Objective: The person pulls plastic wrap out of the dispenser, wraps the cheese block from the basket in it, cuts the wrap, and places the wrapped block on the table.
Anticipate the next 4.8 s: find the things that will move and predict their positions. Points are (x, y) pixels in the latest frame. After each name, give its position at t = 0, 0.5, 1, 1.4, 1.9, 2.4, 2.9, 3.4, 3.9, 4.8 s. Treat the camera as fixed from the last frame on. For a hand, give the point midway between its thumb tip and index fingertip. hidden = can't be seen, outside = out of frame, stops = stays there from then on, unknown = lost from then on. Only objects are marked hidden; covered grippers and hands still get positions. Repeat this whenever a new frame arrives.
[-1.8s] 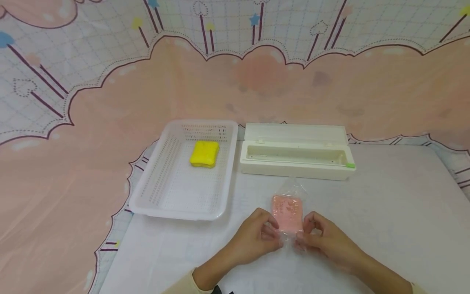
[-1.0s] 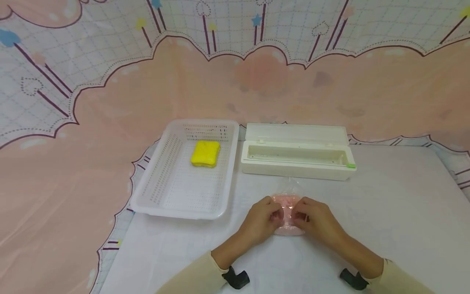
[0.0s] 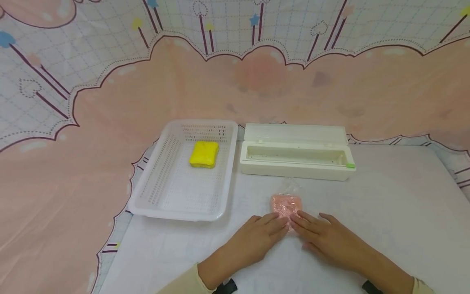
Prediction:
pink cheese block in plastic wrap: (287, 213) (288, 213) (287, 211) (287, 209) (285, 207) (285, 207) (285, 205) stops
left hand: (276, 233) (276, 226) (275, 222) (274, 219) (269, 211) (269, 214) (267, 210) (267, 207) (266, 210) (270, 226)
right hand: (292, 235) (300, 223) (311, 219) (311, 220) (310, 219) (310, 219) (310, 220) (309, 221) (306, 222) (283, 227)

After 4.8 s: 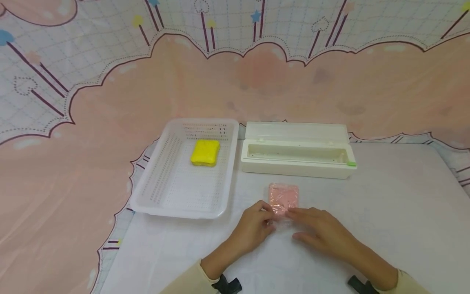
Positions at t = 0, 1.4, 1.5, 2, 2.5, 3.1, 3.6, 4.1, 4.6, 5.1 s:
pink cheese block in plastic wrap: (283, 201) (284, 209) (283, 209) (282, 209) (287, 222) (315, 217) (363, 194) (373, 193) (370, 193) (369, 193)
left hand: (272, 224) (271, 220) (271, 221) (271, 218) (276, 214) (302, 205) (346, 188) (357, 192) stops
right hand: (285, 225) (283, 226) (283, 225) (282, 219) (285, 205) (314, 204) (366, 182) unknown

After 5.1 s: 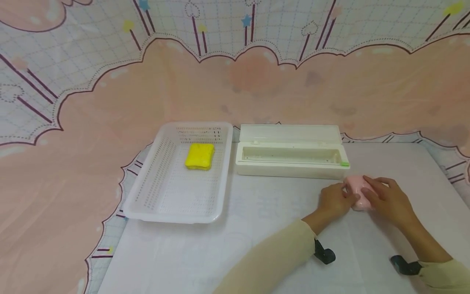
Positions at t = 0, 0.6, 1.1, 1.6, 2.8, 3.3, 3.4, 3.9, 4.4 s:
left hand: (350, 194) (310, 197) (250, 158) (243, 161) (242, 153) (239, 145) (238, 144) (236, 139) (231, 146)
right hand: (359, 182) (359, 165) (322, 160) (314, 166) (318, 156) (326, 145) (328, 143) (338, 136) (344, 140)

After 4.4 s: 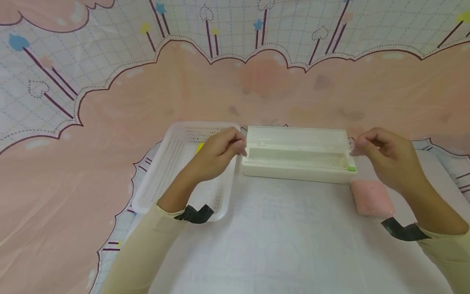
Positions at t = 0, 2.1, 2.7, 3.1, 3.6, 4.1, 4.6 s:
clear plastic wrap sheet: (299, 154) (308, 204) (296, 218) (294, 220) (294, 221) (295, 226) (294, 226)
left hand: (239, 146) (231, 239) (244, 270) (244, 264) (247, 255) (256, 249) (255, 244)
right hand: (351, 143) (398, 223) (339, 275) (330, 273) (326, 262) (321, 244) (323, 246)

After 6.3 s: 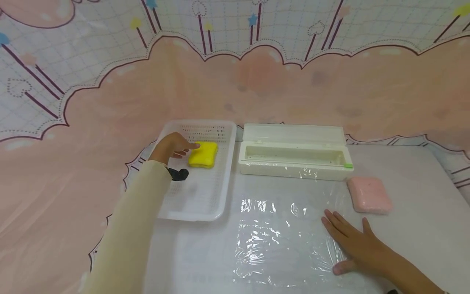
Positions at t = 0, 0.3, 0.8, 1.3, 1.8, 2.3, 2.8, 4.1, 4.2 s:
yellow cheese block: (203, 154) (203, 155) (203, 155) (196, 152) (210, 150) (265, 180) (290, 225) (294, 225) (294, 225)
left hand: (189, 147) (191, 155) (191, 154) (185, 149) (200, 146) (255, 171) (284, 214) (294, 218) (293, 219)

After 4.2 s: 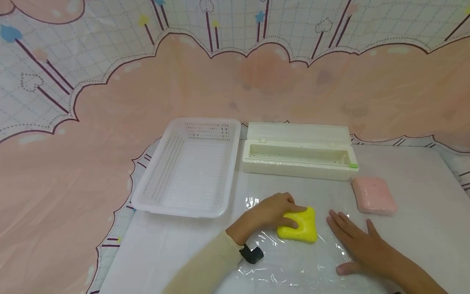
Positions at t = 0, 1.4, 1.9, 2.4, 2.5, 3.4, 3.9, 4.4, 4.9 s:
yellow cheese block: (297, 224) (298, 223) (298, 223) (298, 223) (298, 223) (298, 223) (299, 222) (299, 222) (299, 210)
clear plastic wrap sheet: (295, 227) (296, 226) (297, 225) (298, 210) (298, 210) (299, 208) (299, 209) (299, 207) (299, 197)
left hand: (297, 217) (242, 277) (245, 263) (249, 225) (248, 218) (246, 213) (283, 229) (284, 225) (286, 205)
right hand: (324, 244) (340, 285) (343, 273) (347, 242) (344, 234) (343, 221) (309, 235) (304, 233) (303, 205)

